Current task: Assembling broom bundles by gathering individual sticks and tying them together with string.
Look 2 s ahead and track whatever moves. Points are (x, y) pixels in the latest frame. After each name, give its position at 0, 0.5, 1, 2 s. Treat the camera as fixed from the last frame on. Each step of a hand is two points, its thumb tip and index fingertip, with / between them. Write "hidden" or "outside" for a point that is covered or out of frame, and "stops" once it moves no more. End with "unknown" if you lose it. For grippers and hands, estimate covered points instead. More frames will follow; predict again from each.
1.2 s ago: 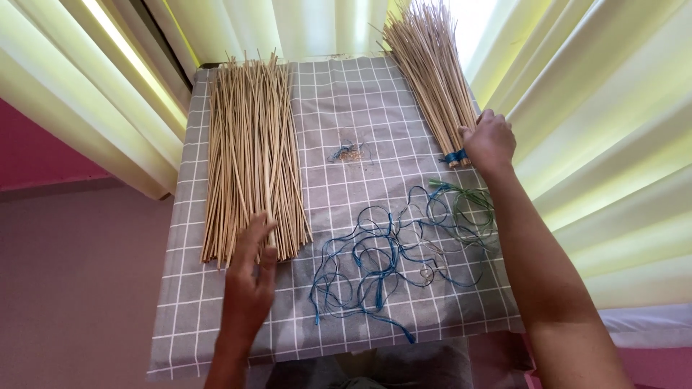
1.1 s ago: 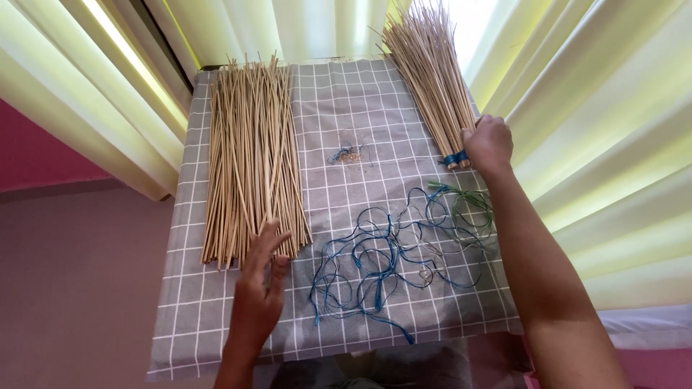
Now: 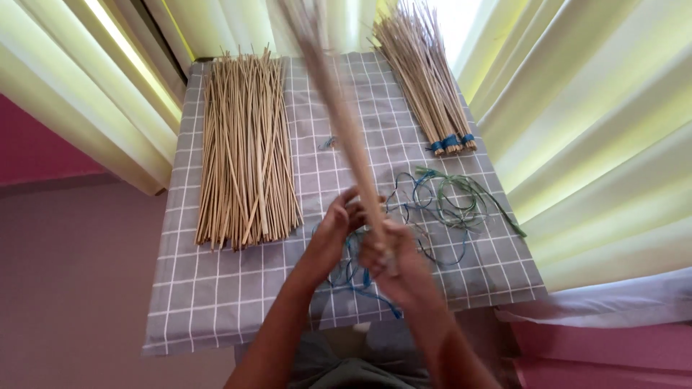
stick bundle tied with pale string: (342, 122) (295, 134) (298, 138) (312, 142)
left hand: (336, 208)/(361, 186) (321, 171)/(331, 185) (307, 168)/(336, 172) (328, 167)/(339, 178)
right hand: (388, 221)/(382, 232) (367, 232)/(356, 228) (343, 271)/(349, 231) (350, 261)/(338, 254)

